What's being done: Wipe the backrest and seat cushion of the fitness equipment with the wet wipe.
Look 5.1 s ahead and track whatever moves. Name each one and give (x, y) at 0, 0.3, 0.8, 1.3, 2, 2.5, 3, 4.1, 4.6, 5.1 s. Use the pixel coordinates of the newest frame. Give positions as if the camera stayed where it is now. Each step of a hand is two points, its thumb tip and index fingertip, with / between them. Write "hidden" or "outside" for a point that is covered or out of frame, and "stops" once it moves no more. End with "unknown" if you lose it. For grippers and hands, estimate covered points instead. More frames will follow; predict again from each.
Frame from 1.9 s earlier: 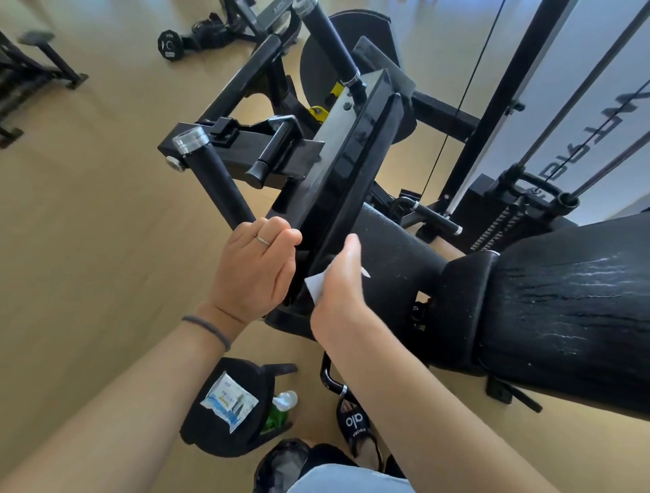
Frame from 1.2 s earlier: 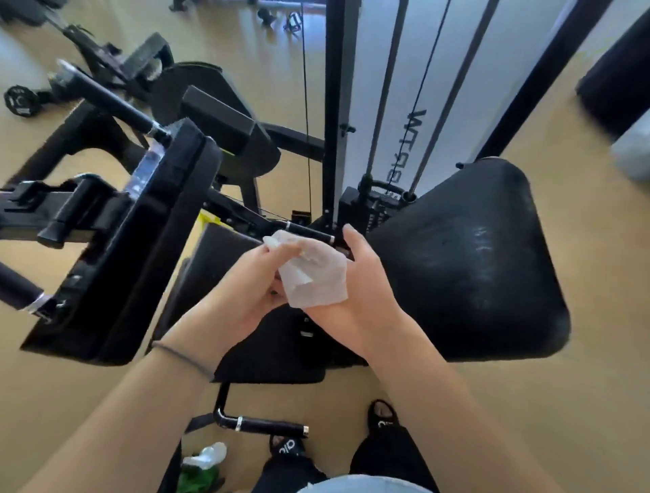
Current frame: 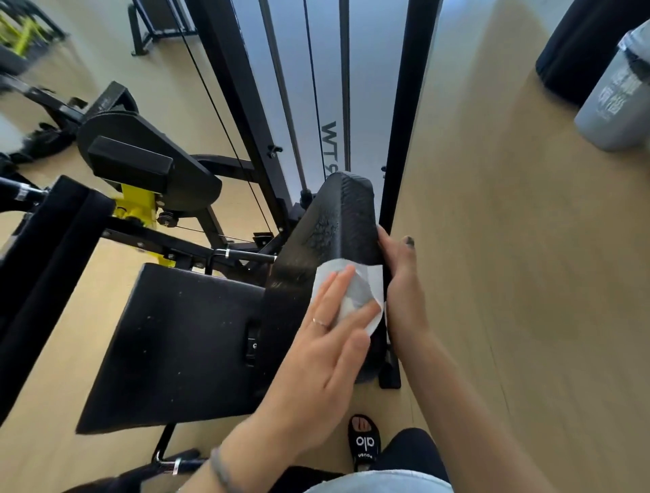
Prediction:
white wet wipe: (352, 293) (356, 225) (356, 205) (352, 183) (346, 192) (337, 242) (317, 273) (329, 176) (327, 207) (276, 359)
left hand: (364, 324)/(385, 302) (364, 245)/(374, 225) (367, 228)/(382, 204) (368, 194)/(378, 176) (360, 214)/(363, 181) (358, 264)/(337, 219) (332, 279)/(313, 251) (338, 176)/(346, 173) (327, 212)/(350, 204) (285, 348)/(291, 345)
right hand: (397, 234)/(368, 226) (371, 236)/(360, 246) (371, 233)/(364, 238) (373, 228)/(369, 227) (374, 232)/(368, 234) (378, 236)/(371, 238) (381, 239)/(373, 240) (372, 235)/(360, 233) (369, 236)/(356, 240) (378, 240)/(367, 253)

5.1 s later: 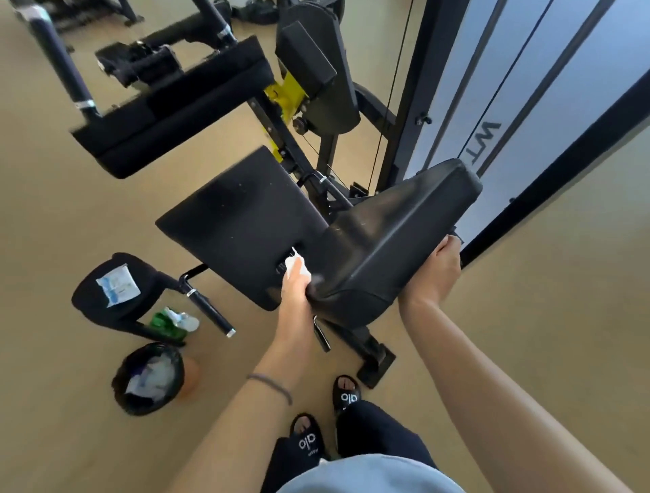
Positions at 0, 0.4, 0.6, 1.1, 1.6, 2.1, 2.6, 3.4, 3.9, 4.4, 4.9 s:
white wet wipe: (297, 264) (307, 305) (296, 290) (352, 247) (392, 191) (404, 171) (409, 175) (370, 206) (317, 223) (296, 243) (281, 296)
left hand: (308, 262)/(314, 265) (330, 302)/(340, 308) (312, 285)/(321, 270) (361, 254)/(351, 244) (403, 182)/(392, 201) (412, 167)/(413, 169) (419, 161)/(411, 192) (358, 200)/(343, 198) (292, 285)/(306, 284) (267, 280)/(303, 275) (263, 294)/(278, 298)
right hand: (447, 243)/(428, 247) (448, 239)/(429, 245) (447, 237)/(429, 240) (458, 185)/(462, 173) (460, 154)/(457, 156) (457, 134)/(444, 139) (419, 150)/(411, 156) (378, 183)/(365, 208) (325, 227)/(340, 234) (291, 244)/(302, 265) (272, 283)/(282, 295)

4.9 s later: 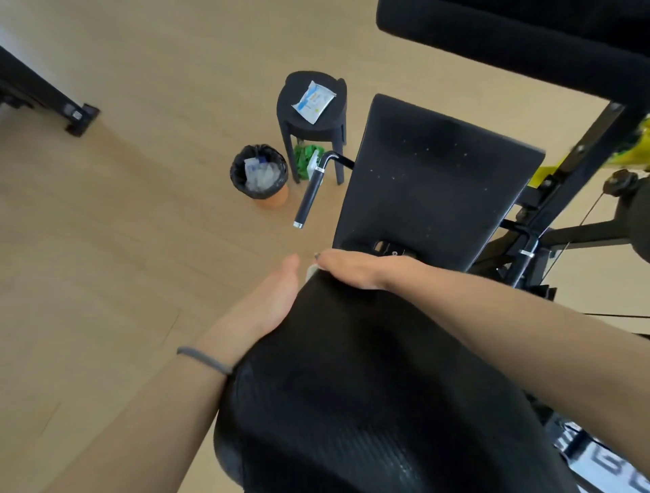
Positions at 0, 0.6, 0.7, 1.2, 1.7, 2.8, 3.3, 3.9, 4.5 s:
white wet wipe: (311, 271) (326, 309) (356, 273) (319, 259) (399, 274) (318, 296) (328, 256) (456, 297) (455, 296)
left hand: (288, 258)/(300, 272) (309, 264)/(322, 294) (312, 261)/(326, 295) (313, 265)/(315, 285) (318, 269)/(311, 280) (311, 273)/(319, 306) (313, 270)/(317, 287) (309, 269)/(304, 287) (317, 269)/(305, 282)
right hand: (317, 257)/(315, 270) (335, 303)/(316, 282) (368, 280)/(362, 274) (325, 250)/(324, 255) (402, 261)/(408, 272) (331, 297)/(312, 293) (337, 259)/(337, 261) (461, 285)/(452, 302) (376, 253)/(382, 258)

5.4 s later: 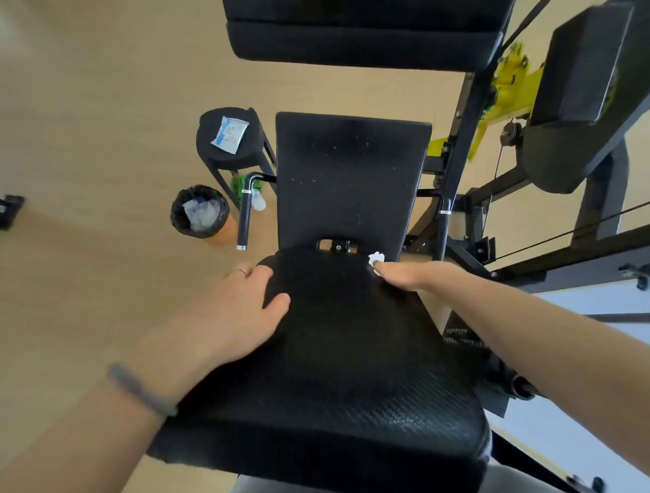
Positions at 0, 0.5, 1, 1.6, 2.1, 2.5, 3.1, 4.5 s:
white wet wipe: (376, 261) (391, 272) hidden hidden (256, 249) (217, 282) (216, 277) (299, 247)
left hand: (287, 286)/(273, 266) (357, 315)/(353, 310) (356, 313)/(354, 307) (355, 309)/(355, 299) (228, 286)/(230, 289) (224, 277)/(238, 279) (228, 269)/(243, 264) (302, 236)/(292, 240)
right hand: (367, 262)/(370, 277) (406, 270)/(397, 280) (398, 268)/(385, 282) (326, 247)/(337, 250) (255, 265)/(266, 283) (198, 288)/(218, 287) (193, 301)/(213, 287) (254, 264)/(264, 256)

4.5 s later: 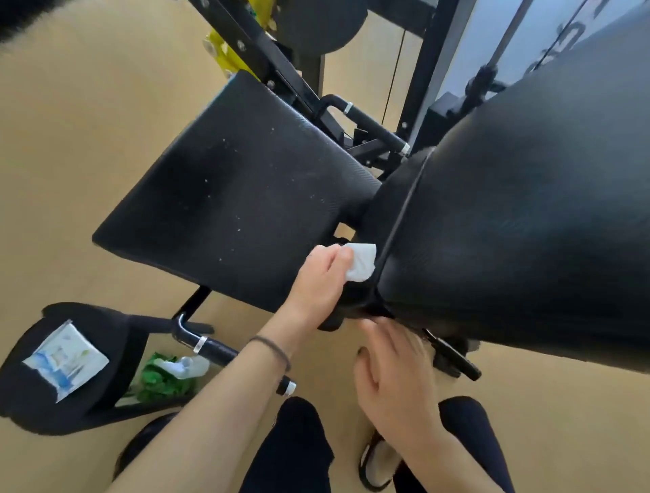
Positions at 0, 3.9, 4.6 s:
white wet wipe: (360, 261) (374, 207) (415, 183)
left hand: (345, 248)/(339, 272) (366, 226)/(378, 218) (411, 196)/(430, 167)
right hand: (361, 352)/(356, 326) (333, 286)/(350, 294) (340, 289)/(349, 299)

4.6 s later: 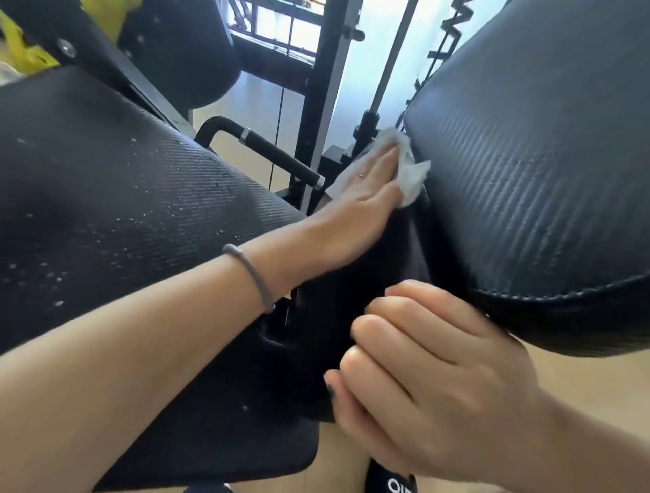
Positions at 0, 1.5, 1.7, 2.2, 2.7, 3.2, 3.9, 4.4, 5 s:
white wet wipe: (391, 168) (317, 223) (330, 185) (357, 218) (308, 279) (287, 431) (179, 420) (170, 454) outside
left hand: (398, 180)/(401, 149) (333, 223)/(337, 237) (329, 179)/(340, 205) (355, 243)/(354, 213) (271, 281)/(266, 288) (265, 415)/(266, 420) (69, 481)/(111, 432) outside outside
right hand: (343, 357)/(373, 372) (335, 342)/(373, 367) (343, 343)/(374, 365) (343, 352)/(375, 371) (417, 391)/(400, 334) outside/(335, 443) outside/(190, 414) (186, 455)/(192, 450) outside

